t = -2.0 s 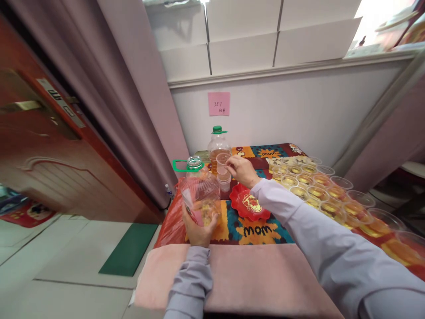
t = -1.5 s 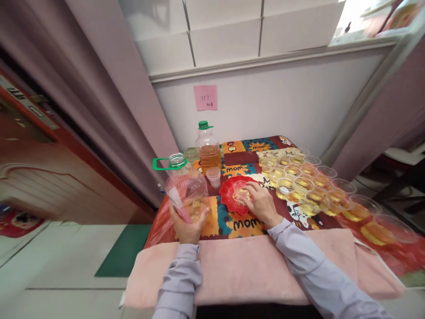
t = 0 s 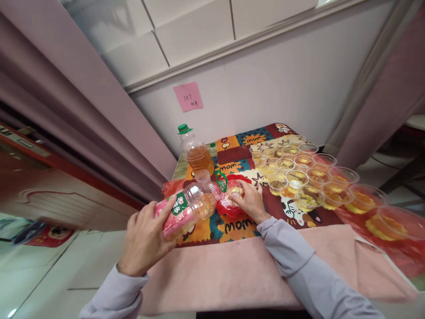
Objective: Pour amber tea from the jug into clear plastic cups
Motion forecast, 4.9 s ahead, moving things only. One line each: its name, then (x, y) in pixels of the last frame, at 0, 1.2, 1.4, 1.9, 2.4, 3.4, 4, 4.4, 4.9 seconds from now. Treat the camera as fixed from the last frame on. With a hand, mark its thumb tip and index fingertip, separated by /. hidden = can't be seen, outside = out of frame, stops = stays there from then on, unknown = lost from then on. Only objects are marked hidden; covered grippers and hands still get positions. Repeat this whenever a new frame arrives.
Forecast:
clear jug with pink label and green handle: (187, 208) (187, 205) (187, 206) (186, 205) (186, 205) (187, 203) (188, 204) (189, 204) (176, 194)
left hand: (172, 231)/(173, 198) (172, 223)/(173, 195) (171, 224)/(172, 196) (170, 224)/(173, 194) (170, 223)/(173, 194) (171, 221)/(174, 194) (171, 222)/(174, 194) (174, 223)/(174, 193) (189, 212)/(153, 198)

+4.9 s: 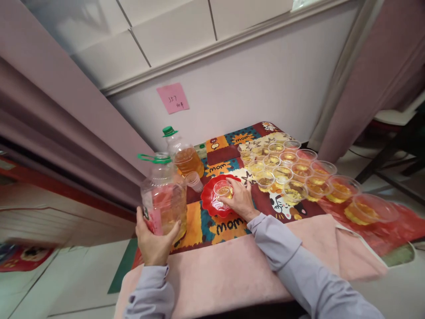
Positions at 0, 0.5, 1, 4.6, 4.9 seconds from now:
clear jug with pink label and green handle: (164, 200) (159, 209) (159, 210) (170, 212) (168, 212)
clear plastic cup: (224, 191) (225, 190) (257, 198) (274, 200) (274, 200)
clear plastic cup: hidden hidden hidden (193, 169) (221, 193)
left hand: (178, 218)/(139, 207) (181, 219)/(148, 216) (180, 217)/(148, 215) (187, 224)/(151, 223) (186, 222)/(151, 220)
right hand: (219, 196)/(224, 181) (221, 193)/(224, 179) (250, 201)/(263, 183) (194, 173)/(201, 176) (219, 196)/(225, 197)

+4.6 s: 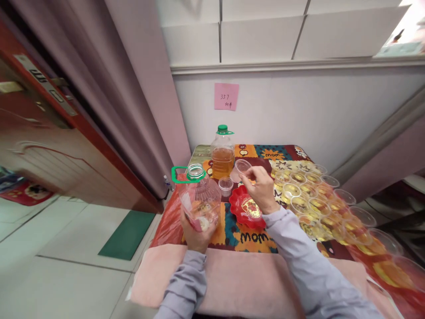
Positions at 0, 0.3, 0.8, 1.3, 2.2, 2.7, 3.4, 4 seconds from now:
clear jug with pink label and green handle: (200, 202) (199, 201) (209, 203) (210, 210) (215, 205) (213, 203) stops
clear plastic cup: (241, 171) (257, 202) (255, 203) (251, 202) stops
left hand: (212, 218)/(182, 206) (213, 217)/(183, 204) (207, 225)/(190, 196) (196, 231)/(197, 199) (202, 217)/(204, 190) (195, 218)/(201, 190) (196, 218)/(202, 190) (202, 215)/(203, 188)
right hand: (242, 176)/(246, 180) (256, 204)/(259, 207) (254, 205)/(261, 195) (251, 203)/(257, 193) stops

